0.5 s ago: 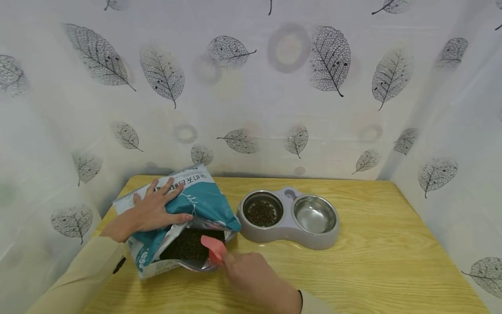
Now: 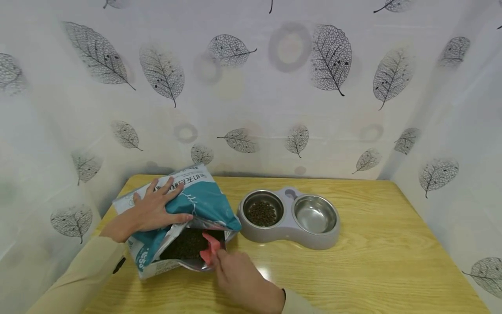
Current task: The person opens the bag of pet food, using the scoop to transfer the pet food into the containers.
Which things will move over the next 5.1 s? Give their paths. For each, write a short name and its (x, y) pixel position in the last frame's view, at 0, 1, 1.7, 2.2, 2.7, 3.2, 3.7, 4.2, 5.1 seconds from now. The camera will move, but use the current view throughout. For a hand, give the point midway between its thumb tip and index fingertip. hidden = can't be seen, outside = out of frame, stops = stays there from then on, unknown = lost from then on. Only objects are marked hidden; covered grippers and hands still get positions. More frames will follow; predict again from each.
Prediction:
pink plastic scoop: (212, 249) (211, 255) (206, 245) (228, 223) (269, 206) (271, 208) (276, 205) (249, 224) (207, 261)
right hand: (215, 265) (216, 267) (216, 263) (239, 240) (277, 216) (277, 220) (282, 216) (265, 240) (212, 272)

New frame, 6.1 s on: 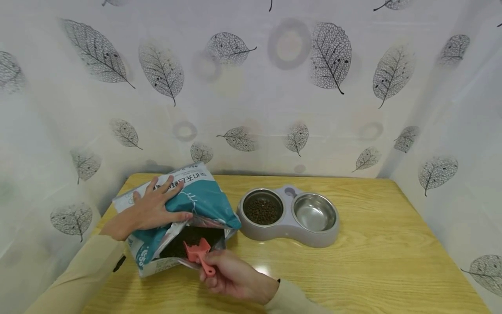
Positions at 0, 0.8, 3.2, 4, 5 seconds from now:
pink plastic scoop: (200, 254) (208, 255) (257, 214) (211, 258) (204, 252)
right hand: (199, 262) (214, 276) (272, 230) (215, 267) (203, 263)

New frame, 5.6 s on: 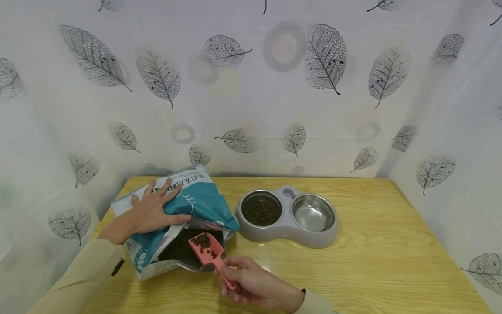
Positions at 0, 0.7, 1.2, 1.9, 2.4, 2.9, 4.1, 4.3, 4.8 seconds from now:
pink plastic scoop: (210, 253) (212, 240) (260, 199) (276, 199) (241, 225) (216, 256) (202, 256) (205, 254) (203, 245)
right hand: (215, 274) (221, 260) (267, 216) (285, 208) (262, 238) (226, 268) (212, 271) (217, 272) (219, 268)

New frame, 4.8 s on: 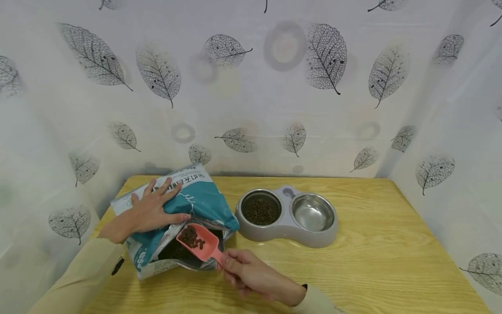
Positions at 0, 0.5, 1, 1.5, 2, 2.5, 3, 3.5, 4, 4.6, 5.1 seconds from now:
pink plastic scoop: (202, 244) (209, 234) (243, 211) (264, 205) (272, 200) (262, 202) (219, 255) (206, 259) (201, 255) (202, 252) (208, 256)
right hand: (219, 267) (228, 255) (257, 229) (275, 219) (285, 216) (275, 219) (235, 268) (214, 271) (204, 266) (207, 268) (217, 276)

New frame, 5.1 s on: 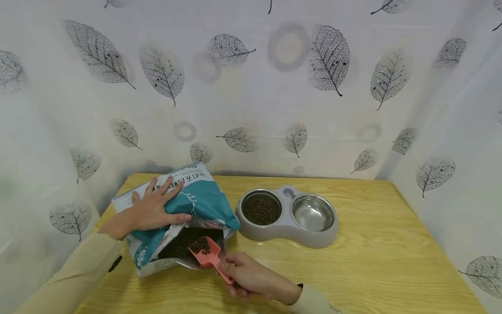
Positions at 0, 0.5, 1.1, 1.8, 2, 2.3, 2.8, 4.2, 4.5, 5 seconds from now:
pink plastic scoop: (209, 255) (204, 244) (206, 240) (266, 199) (273, 203) (267, 207) (274, 200) (204, 253) (200, 251) (204, 252)
right hand: (217, 274) (218, 268) (219, 261) (275, 217) (282, 217) (279, 220) (286, 212) (207, 263) (201, 265) (213, 272)

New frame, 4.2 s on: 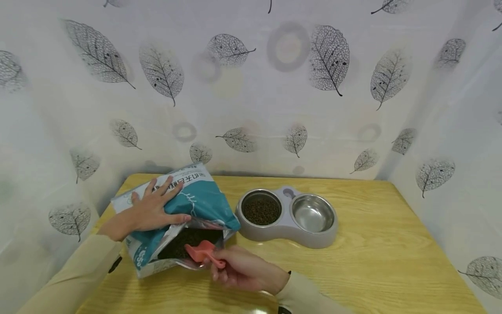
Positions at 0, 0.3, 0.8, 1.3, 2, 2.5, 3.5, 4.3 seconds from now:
pink plastic scoop: (204, 253) (200, 251) (204, 252) (202, 250) (231, 215) (271, 203) (272, 199) (237, 236)
right hand: (207, 263) (201, 265) (213, 273) (213, 270) (243, 234) (283, 213) (284, 210) (259, 247)

